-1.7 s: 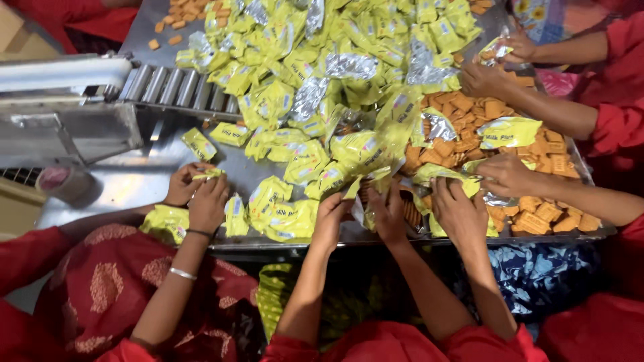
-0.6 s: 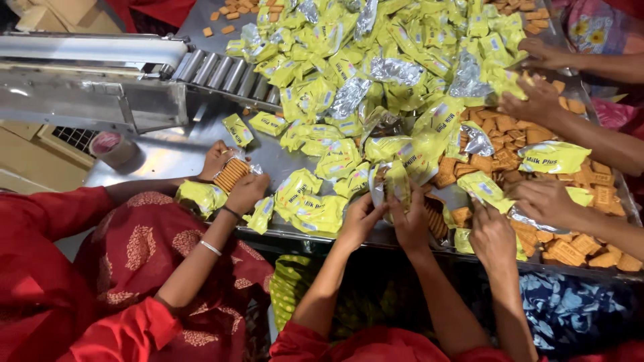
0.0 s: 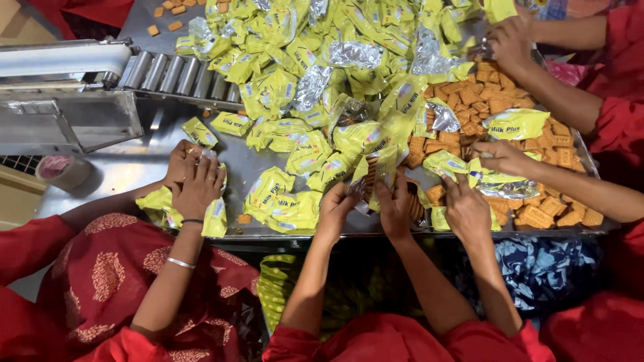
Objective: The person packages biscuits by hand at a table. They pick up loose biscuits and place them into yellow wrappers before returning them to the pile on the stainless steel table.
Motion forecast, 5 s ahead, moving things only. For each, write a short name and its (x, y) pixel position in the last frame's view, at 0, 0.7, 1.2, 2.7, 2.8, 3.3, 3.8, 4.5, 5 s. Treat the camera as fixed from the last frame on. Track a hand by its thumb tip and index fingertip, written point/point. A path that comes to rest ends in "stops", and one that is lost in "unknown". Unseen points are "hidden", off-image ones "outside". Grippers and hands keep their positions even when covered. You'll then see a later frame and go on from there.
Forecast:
small torn yellow biscuit packet: (374, 176) (378, 168) (380, 171) (355, 175) (354, 176) (347, 177) (351, 185) (368, 188) (369, 190)
left hand: (355, 196)/(355, 199) (362, 194)/(358, 195) (357, 194)/(358, 202) (345, 189)/(338, 168) (346, 189)/(338, 167) (358, 195)/(340, 164) (340, 184)/(338, 170) (362, 178)/(362, 169) (363, 175)/(368, 170)
right hand: (378, 184)/(381, 170) (368, 189)/(378, 174) (373, 186)/(380, 172) (370, 191)/(369, 179) (371, 188)/(369, 181) (373, 185)/(366, 183) (372, 184)/(372, 182) (382, 175)/(384, 168) (388, 172)/(387, 170)

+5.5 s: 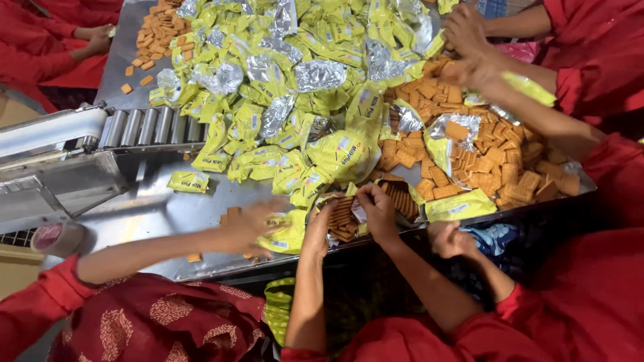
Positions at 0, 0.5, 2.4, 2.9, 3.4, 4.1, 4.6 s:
small torn yellow biscuit packet: (344, 216) (342, 216) outside outside hidden hidden hidden
large yellow foil-lined wrapper: (352, 141) (352, 141) (352, 141) (352, 141) (352, 141) (358, 154) (325, 153)
left hand: (335, 202)/(341, 196) (327, 199)/(334, 193) outside outside outside (345, 212)/(329, 193) (292, 204)/(286, 197)

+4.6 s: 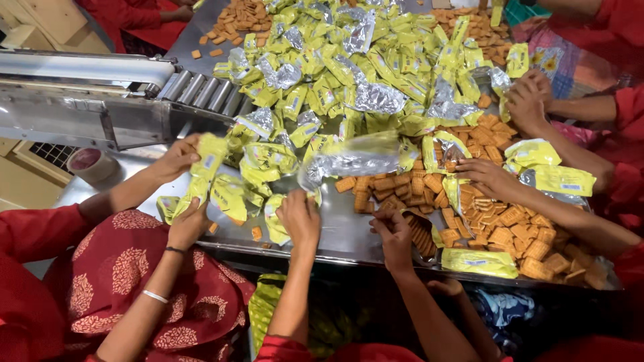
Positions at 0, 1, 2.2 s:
large yellow foil-lined wrapper: (354, 161) (341, 188) (223, 138)
left hand: (311, 200)/(307, 192) (351, 223)/(352, 220) (258, 174)/(265, 173)
right hand: (375, 221)/(376, 216) (365, 229)/(369, 213) (355, 230)/(357, 224)

